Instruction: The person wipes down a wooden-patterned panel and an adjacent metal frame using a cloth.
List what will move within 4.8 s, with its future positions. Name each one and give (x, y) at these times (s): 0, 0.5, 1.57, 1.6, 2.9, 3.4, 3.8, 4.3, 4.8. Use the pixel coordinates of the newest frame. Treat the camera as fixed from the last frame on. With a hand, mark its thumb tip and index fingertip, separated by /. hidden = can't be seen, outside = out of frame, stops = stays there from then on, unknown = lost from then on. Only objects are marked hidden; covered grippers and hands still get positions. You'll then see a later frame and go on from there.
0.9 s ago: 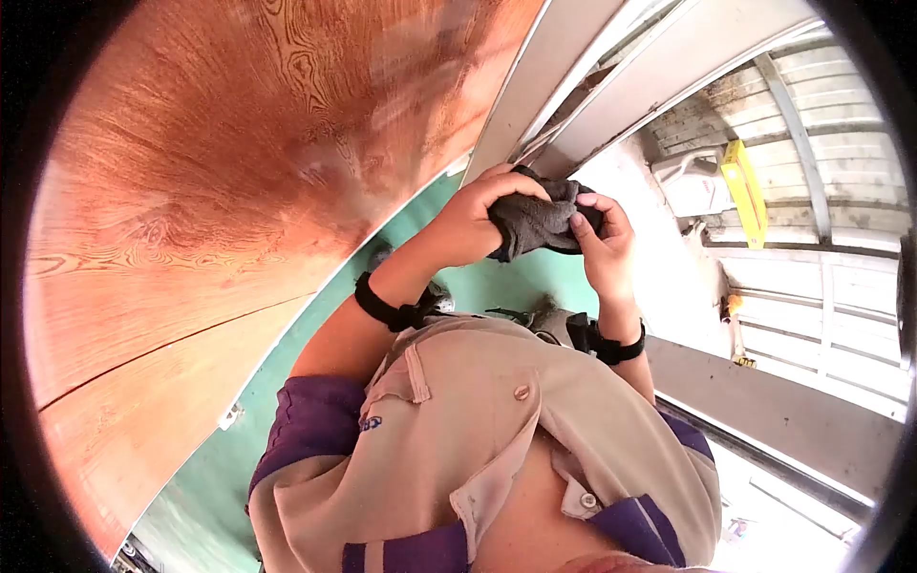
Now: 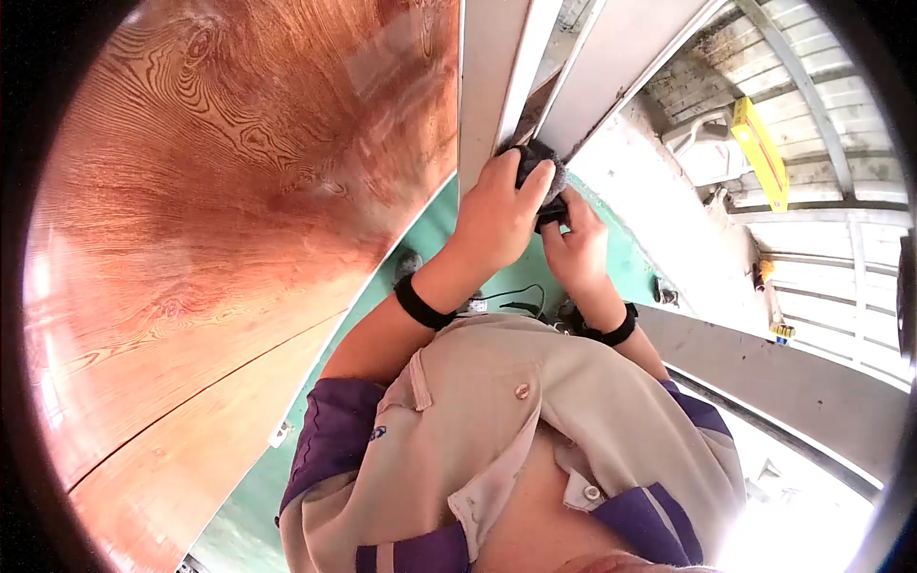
dark gray cloth: (542, 179) (589, 128) (578, 136) (573, 142) (578, 147) (573, 159) (568, 161) (567, 153) (554, 137)
left hand: (533, 196)/(548, 162) (559, 148)/(586, 84) (527, 183)/(573, 123) (526, 188)/(571, 127) (526, 191)/(600, 103) (531, 202)/(590, 114) (521, 197)/(581, 116) (522, 197)/(585, 119) (524, 186)/(569, 73)
right hand: (548, 221)/(553, 186) (620, 155)/(640, 117) (605, 120)/(636, 132) (602, 125)/(631, 138) (608, 118)/(632, 132) (601, 129)/(625, 144) (590, 133)/(617, 145) (592, 131)/(615, 145) (593, 86)/(613, 86)

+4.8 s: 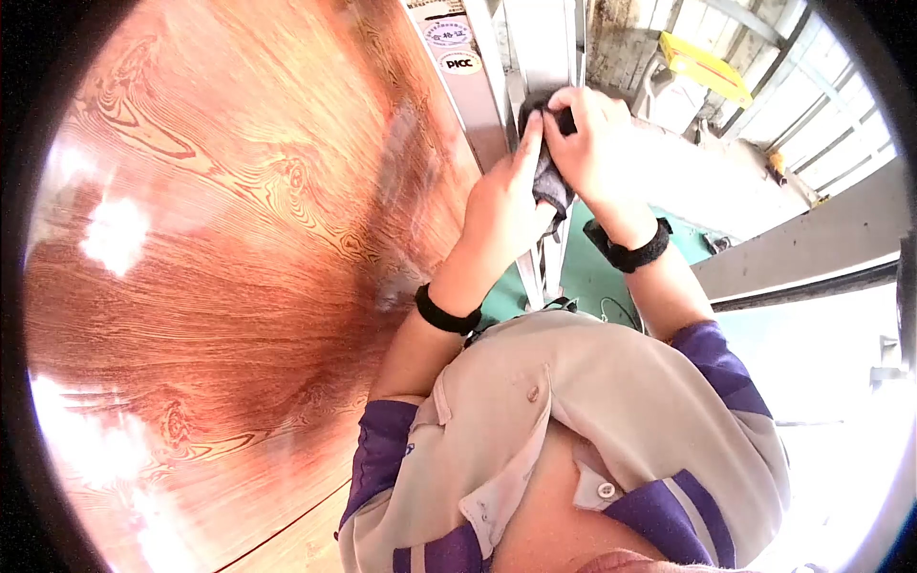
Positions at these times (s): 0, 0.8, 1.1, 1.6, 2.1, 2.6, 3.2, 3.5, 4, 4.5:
dark gray cloth: (546, 155) (546, 201) (545, 166) (542, 189) (545, 149) (546, 223) (549, 156) (554, 196) (553, 239) (559, 188)
left hand: (547, 196)/(531, 113) (545, 238)/(537, 179) (549, 209)/(533, 133) (539, 228)/(536, 165) (546, 202)/(534, 123) (536, 252)/(542, 208) (547, 201)/(542, 140) (553, 239)/(549, 193) (550, 263)/(549, 236) (555, 224)/(544, 179)
right hand: (547, 112)/(557, 106) (548, 179)/(556, 181) (544, 136)/(554, 137) (544, 163)/(554, 167) (542, 122)/(556, 121) (547, 206)/(557, 207) (561, 155)/(552, 123) (568, 205)/(555, 175) (563, 241)/(550, 222) (576, 210)/(564, 167)

